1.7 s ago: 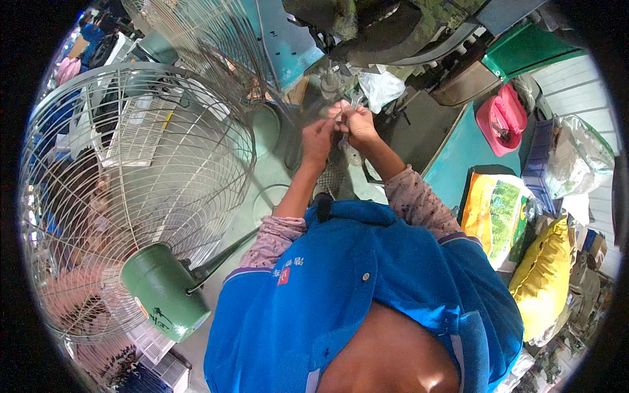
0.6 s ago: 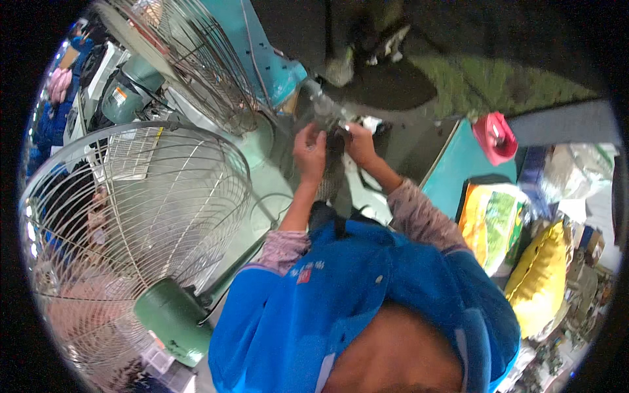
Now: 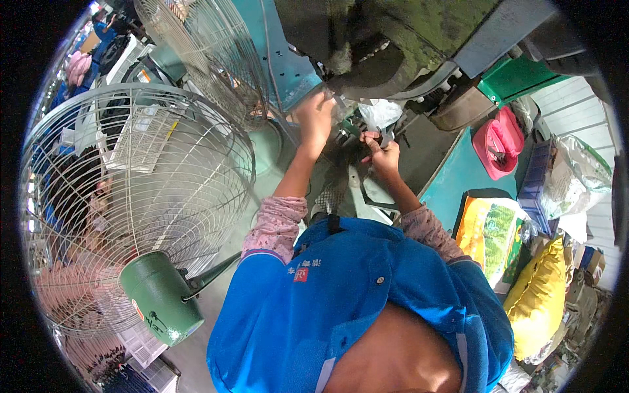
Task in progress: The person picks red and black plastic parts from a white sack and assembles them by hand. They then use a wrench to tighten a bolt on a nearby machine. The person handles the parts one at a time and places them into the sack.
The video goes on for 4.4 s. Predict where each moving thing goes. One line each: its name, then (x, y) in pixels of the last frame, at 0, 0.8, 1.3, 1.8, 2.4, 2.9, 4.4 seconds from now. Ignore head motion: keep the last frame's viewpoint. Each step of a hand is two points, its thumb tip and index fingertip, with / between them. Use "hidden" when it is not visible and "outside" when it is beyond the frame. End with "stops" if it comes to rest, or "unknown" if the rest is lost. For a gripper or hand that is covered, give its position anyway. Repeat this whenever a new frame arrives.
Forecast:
silver open-end wrenches: (379, 145) (373, 134) (371, 120) (374, 121) (364, 139) (354, 131) (370, 151)
cylindrical steel rod: (332, 96) (330, 97) (348, 91) (345, 92) (338, 96) (339, 100) (341, 132)
left hand: (331, 102)/(327, 98) (331, 102)/(325, 97) (339, 102)/(333, 95) (340, 100)/(337, 93) (339, 97)/(333, 91) (336, 100)/(331, 93) (341, 131)/(342, 133)
right hand: (368, 138)/(364, 136) (365, 127)/(360, 127) (363, 108)/(356, 112) (369, 103)/(363, 103) (355, 124)/(351, 128) (341, 118)/(339, 126) (356, 142)/(354, 144)

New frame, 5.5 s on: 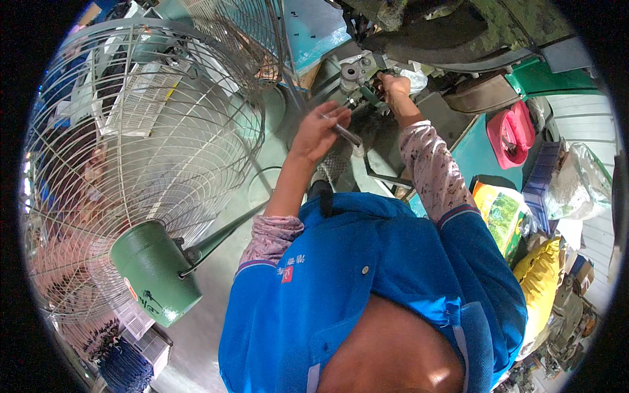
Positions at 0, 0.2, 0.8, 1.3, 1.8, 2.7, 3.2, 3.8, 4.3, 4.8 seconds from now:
silver open-end wrenches: (387, 83) (385, 82) (413, 140) (427, 168) (402, 153) (382, 143) (366, 114) (366, 108) (365, 106) (362, 113)
cylindrical steel rod: (343, 131) (337, 118) (376, 105) (427, 131) (387, 115) (347, 64) stops
dark hex key: hidden hidden hidden hidden hidden hidden (351, 117) (347, 118) (347, 113) (350, 99)
left hand: (333, 118)/(331, 102) (332, 110)/(323, 91) (362, 89)/(364, 87) (425, 123)/(427, 112) (380, 107)/(380, 93) (347, 68)/(347, 56) (358, 120)/(358, 117) (356, 123)/(360, 125) (350, 116)/(354, 124) (349, 93)/(357, 108)
right hand: (377, 76)/(381, 83) (376, 78)/(388, 85) (404, 123)/(399, 122) (428, 147)/(423, 144) (403, 129)/(393, 129) (381, 121)/(372, 124) (369, 94)/(360, 97) (365, 91)/(359, 98) (361, 92)/(361, 96) (362, 87)/(357, 92)

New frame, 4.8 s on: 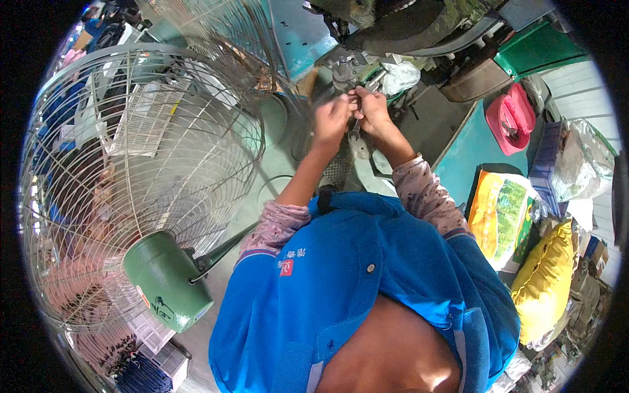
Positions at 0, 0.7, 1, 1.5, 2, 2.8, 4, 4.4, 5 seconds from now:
silver open-end wrenches: (360, 113) (383, 85) (380, 81) (387, 86) (390, 84) (395, 66) (391, 109) (377, 84) (368, 61)
dark hex key: (346, 100) hidden hidden hidden hidden hidden hidden (319, 83) (327, 74)
left hand: (344, 94)/(353, 108) (357, 76)/(366, 86) (358, 87)/(372, 86) (375, 93)/(382, 90) (376, 89)/(382, 92) (375, 80)/(386, 81) (358, 94)/(364, 91) (336, 77)/(334, 70) (343, 71)/(343, 63)
right hand: (357, 87)/(353, 93) (370, 72)/(372, 75) (372, 72)/(375, 72) (374, 87)/(374, 92) (388, 95)/(380, 94) (382, 70)/(385, 62) (376, 100)/(370, 108) (366, 73)/(368, 91) (372, 56)/(374, 74)

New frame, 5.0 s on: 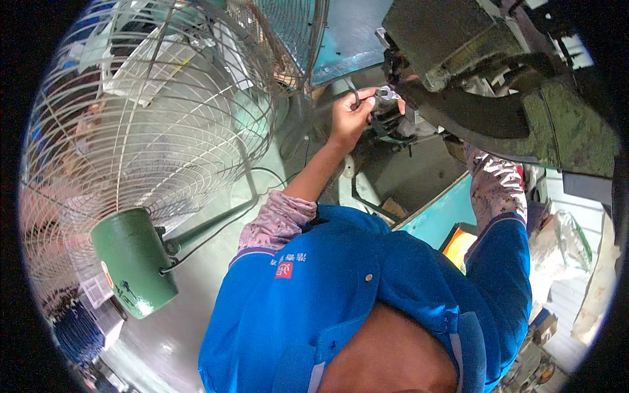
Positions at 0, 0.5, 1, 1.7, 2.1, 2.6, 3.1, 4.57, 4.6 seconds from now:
silver open-end wrenches: (401, 102) (388, 123) (386, 121) (388, 122) (387, 121) (385, 118) (389, 121) (377, 117) (378, 119)
left hand: (373, 101)/(376, 93) (370, 100)/(375, 92) (368, 106)/(382, 110) (388, 102)/(397, 112) (389, 99)/(392, 113) (391, 101)/(393, 113) (388, 99)/(395, 111) (386, 103)/(383, 118) (385, 102)/(382, 116)
right hand: (407, 99)/(400, 116) (386, 110)/(379, 122) (383, 103)/(381, 115) (392, 116)/(387, 126) (391, 119)/(385, 117) (390, 123)/(384, 123) (390, 121)/(386, 131) (374, 119)/(370, 119) (374, 120)/(368, 117)

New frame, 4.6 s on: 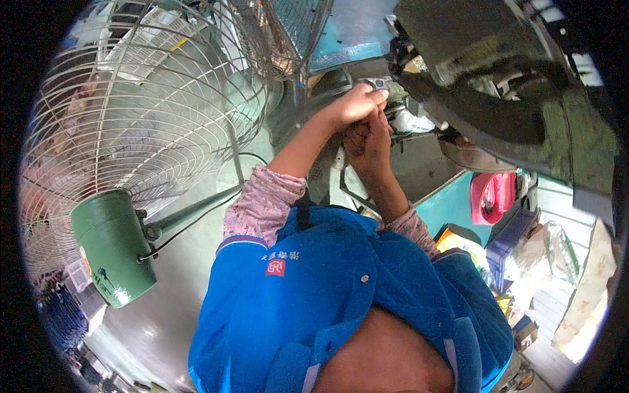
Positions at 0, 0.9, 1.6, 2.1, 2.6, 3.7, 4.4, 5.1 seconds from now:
silver open-end wrenches: (374, 108) (346, 85) (345, 82) (337, 82) (338, 84) (384, 131) (389, 120) (382, 117)
left hand: (383, 92)/(379, 106) (357, 82)/(351, 95) (343, 91)/(337, 87) (339, 90)/(329, 83) (342, 74)/(337, 83) (366, 86)/(363, 74) (355, 113)/(353, 112) (353, 121)/(352, 130)
right hand: (371, 109)/(364, 105) (340, 89)/(342, 100) (339, 89)/(333, 101) (322, 87)/(320, 94) (341, 82)/(321, 84) (376, 125)/(372, 122) (377, 112)/(374, 112) (369, 110)/(368, 112)

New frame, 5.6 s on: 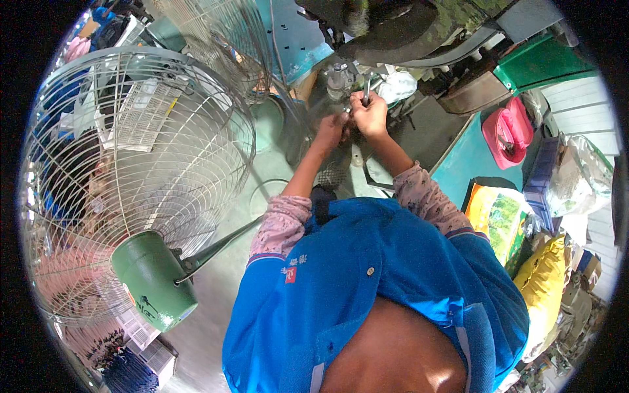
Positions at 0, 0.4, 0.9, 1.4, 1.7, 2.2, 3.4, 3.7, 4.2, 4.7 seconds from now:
silver open-end wrenches: (366, 98) (360, 103) (362, 104) (368, 109) (375, 106) (375, 71) (331, 94) (328, 88) (327, 89) (327, 93)
dark hex key: (345, 116) hidden hidden hidden (340, 117) (316, 76) (296, 103) (298, 103) (298, 101) (301, 115)
left hand: (346, 113)/(349, 124) (345, 112)/(346, 127) (343, 114)/(344, 128) (351, 122)/(355, 117) (337, 125)/(340, 122) (335, 74)/(337, 66) (304, 92)/(317, 90) (310, 94)/(317, 92) (309, 92)/(316, 91) (313, 98)/(317, 96)
right hand: (354, 99)/(355, 97) (352, 98)/(347, 106) (350, 100)/(346, 108) (360, 104)/(355, 112) (370, 100)/(364, 108) (376, 66)/(380, 84) (331, 80)/(318, 86) (325, 74)/(324, 85) (331, 73)/(320, 87) (334, 75)/(329, 96)

